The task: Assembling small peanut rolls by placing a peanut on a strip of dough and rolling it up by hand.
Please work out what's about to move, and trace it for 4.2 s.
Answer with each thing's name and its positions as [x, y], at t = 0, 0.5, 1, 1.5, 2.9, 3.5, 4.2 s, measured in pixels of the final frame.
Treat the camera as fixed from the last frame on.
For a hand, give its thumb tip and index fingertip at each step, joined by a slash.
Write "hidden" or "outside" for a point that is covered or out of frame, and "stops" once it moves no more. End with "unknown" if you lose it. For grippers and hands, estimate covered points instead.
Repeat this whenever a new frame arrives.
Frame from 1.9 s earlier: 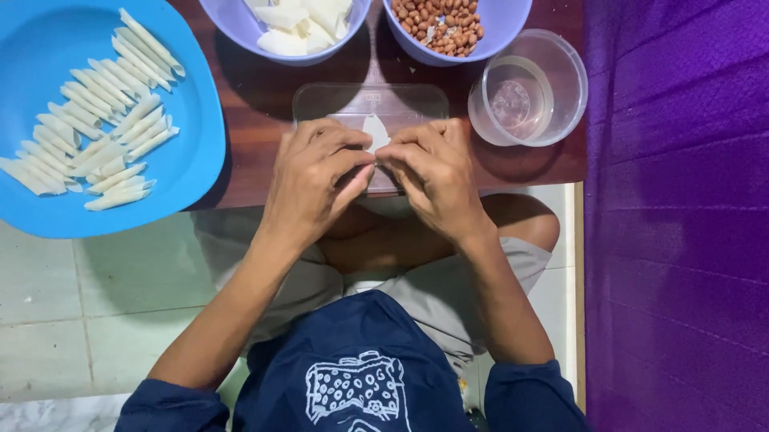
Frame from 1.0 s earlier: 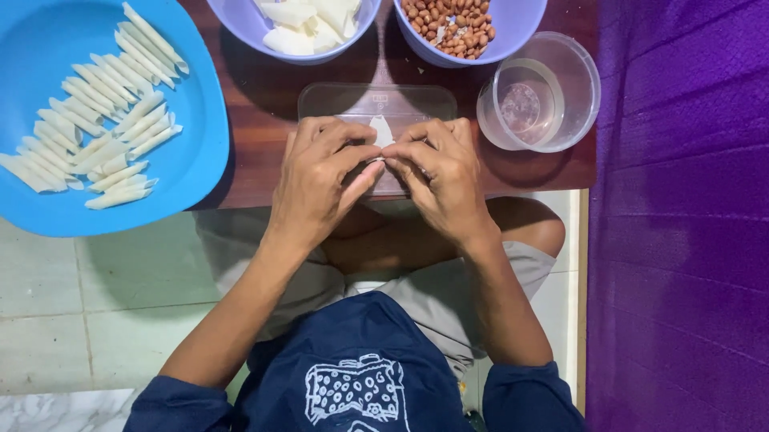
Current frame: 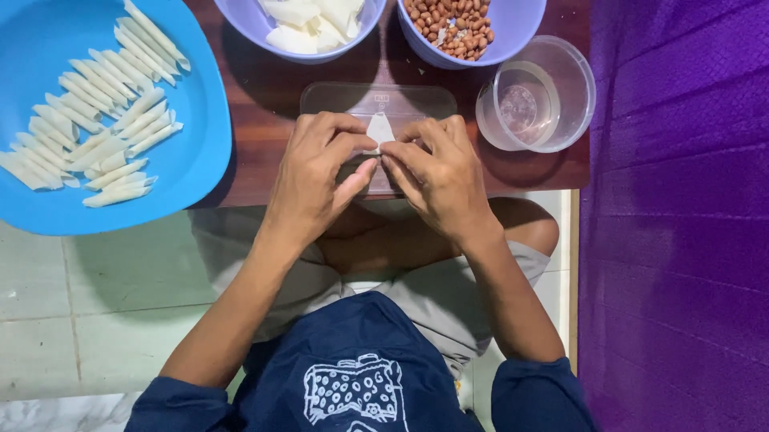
white dough strip: [380, 132] [375, 133] [373, 130] [369, 129] [357, 132] [395, 148] [385, 152]
left hand: [376, 160]/[374, 148] [377, 153]/[374, 154] [375, 150]/[371, 151] [373, 149]/[367, 150] [342, 120]/[345, 116] [380, 148]/[392, 127] [389, 160]/[386, 156]
right hand: [387, 154]/[384, 150] [383, 153]/[382, 151] [381, 149]/[381, 151] [381, 148]/[380, 146] [368, 132]/[367, 131] [405, 142]/[387, 146] [387, 176]/[392, 152]

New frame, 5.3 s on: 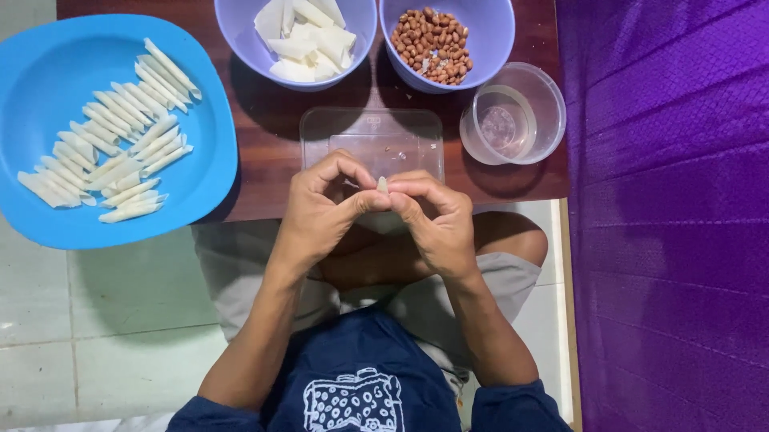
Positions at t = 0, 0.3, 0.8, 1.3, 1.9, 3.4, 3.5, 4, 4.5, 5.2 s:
white dough strip: [382, 185] [385, 192] [386, 198] [388, 189] [424, 179] [452, 165] [455, 169] [457, 176] stops
left hand: [392, 198]/[375, 188] [400, 210]/[385, 188] [405, 217]/[390, 188] [396, 197]/[399, 190] [426, 185]/[427, 183] [450, 175]/[454, 173] [453, 180]/[457, 178] [456, 187]/[461, 184] [457, 188]/[459, 188] [465, 192]/[461, 180]
right hand: [389, 197]/[384, 190] [394, 197]/[386, 194] [396, 199]/[388, 201] [395, 196]/[397, 189] [465, 177]/[457, 173] [495, 176]/[495, 165] [473, 176]/[478, 172] [469, 192]/[471, 179] [468, 203]/[469, 182] [473, 196]/[471, 183]

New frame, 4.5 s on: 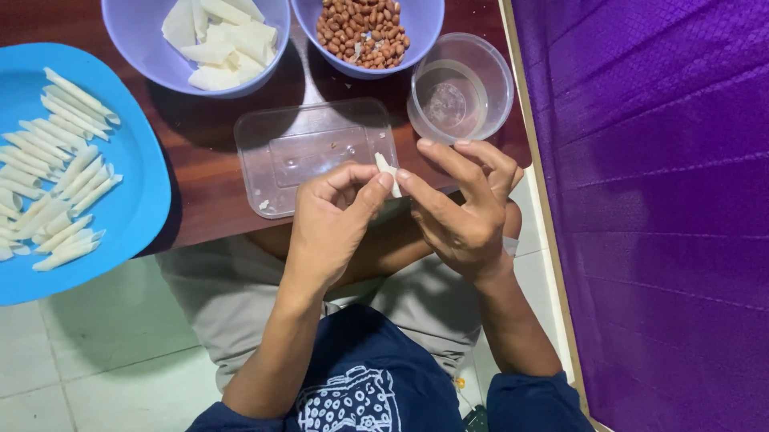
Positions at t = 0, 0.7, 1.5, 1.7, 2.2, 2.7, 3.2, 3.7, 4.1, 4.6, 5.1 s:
white dough strip: [387, 173] [384, 175] [377, 185] [373, 192] [320, 233] [66, 235] [58, 232] [54, 231] [70, 230] [89, 229] [89, 229]
left hand: [387, 183]/[393, 182] [396, 186]/[392, 174] [391, 195]/[383, 191] [391, 201]/[378, 193] [319, 250]/[299, 235] outside [6, 253]/[5, 241] outside [64, 233]/[60, 218] [169, 113]/[171, 96] [216, 82]/[223, 77]
right hand: [406, 196]/[398, 175] [403, 189]/[396, 177] [391, 205]/[385, 188] [386, 211]/[379, 194] [309, 244]/[309, 237] [33, 234]/[50, 232] [33, 223]/[43, 220] [33, 217]/[38, 215] [129, 184]/[107, 174] [250, 165]/[232, 149] [259, 176]/[241, 161]

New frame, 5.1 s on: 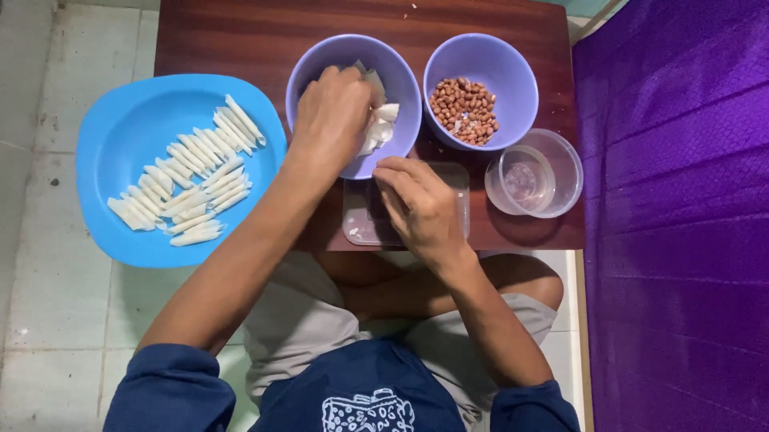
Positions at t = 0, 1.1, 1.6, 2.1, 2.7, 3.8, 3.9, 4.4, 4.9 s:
left hand: [363, 108]/[369, 106] [426, 221]/[437, 179] [430, 217]/[433, 181] [418, 190]/[422, 193] [419, 183]/[421, 194] [427, 204]/[429, 186] [426, 202]/[429, 188] [424, 201]/[427, 180] [424, 208]/[418, 163]
right hand: [383, 188]/[378, 172] [440, 188]/[454, 165] [441, 196]/[450, 172] [442, 195]/[447, 172] [440, 200]/[444, 181] [432, 199]/[446, 171] [430, 199]/[444, 170] [439, 197]/[451, 170] [437, 199]/[449, 176]

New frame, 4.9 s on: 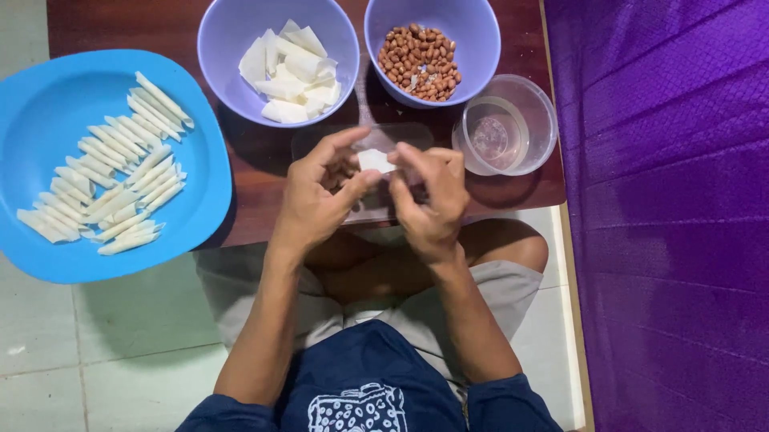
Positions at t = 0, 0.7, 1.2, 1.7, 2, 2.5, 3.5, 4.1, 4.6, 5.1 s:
white dough strip: [376, 161] [382, 194] [371, 179] [369, 178] [366, 171] [366, 204] [375, 197] [375, 196] [363, 203] [357, 182]
left hand: [380, 180]/[365, 132] [354, 174]/[354, 130] [355, 191]/[360, 173] [340, 194]/[358, 178] [356, 192]/[358, 192] [363, 188]/[374, 188] [367, 202]/[371, 196] [366, 205]/[371, 203] [357, 197]/[361, 188] [367, 197]/[362, 194]
right hand: [393, 169]/[398, 142] [396, 187]/[395, 158] [388, 185]/[377, 161] [384, 183]/[379, 161] [361, 200]/[369, 166] [377, 196]/[397, 155] [381, 201]/[405, 159] [375, 208]/[398, 164] [370, 216]/[393, 167] [382, 192]/[405, 164]

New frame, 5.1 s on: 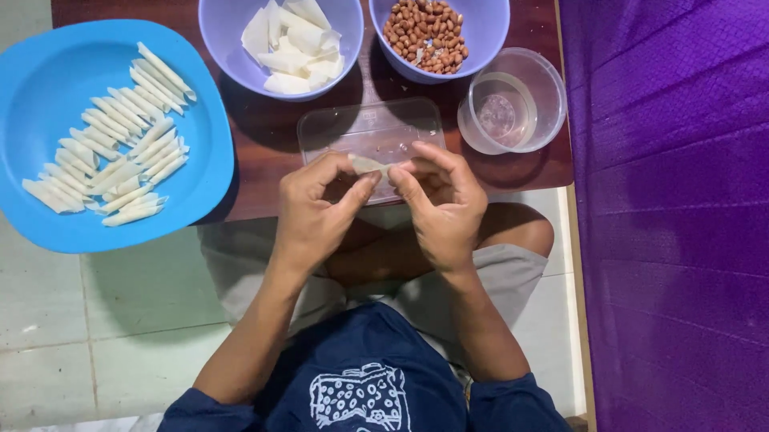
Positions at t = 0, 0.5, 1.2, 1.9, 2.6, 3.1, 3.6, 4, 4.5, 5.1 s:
white dough strip: [367, 164] [369, 164] [372, 171] [383, 153] [387, 150] [387, 150] [387, 150] [387, 150] [387, 150] [387, 144]
left hand: [378, 177]/[373, 173] [379, 174]/[375, 175] [384, 183]/[376, 177] [378, 163]/[379, 149] [398, 105]/[415, 77] [389, 43]/[413, 36] [396, 44]/[421, 27] [403, 38]/[424, 24] [402, 112]/[418, 83] [381, 173]/[380, 167]
right hand: [393, 173]/[417, 144] [389, 178]/[409, 153] [391, 177]/[418, 140] [390, 162]/[391, 131] [471, 73]/[465, 45] [441, 38]/[422, 12] [466, 41]/[455, 43] [464, 35]/[470, 34] [466, 63]/[461, 45] [395, 167]/[393, 165]

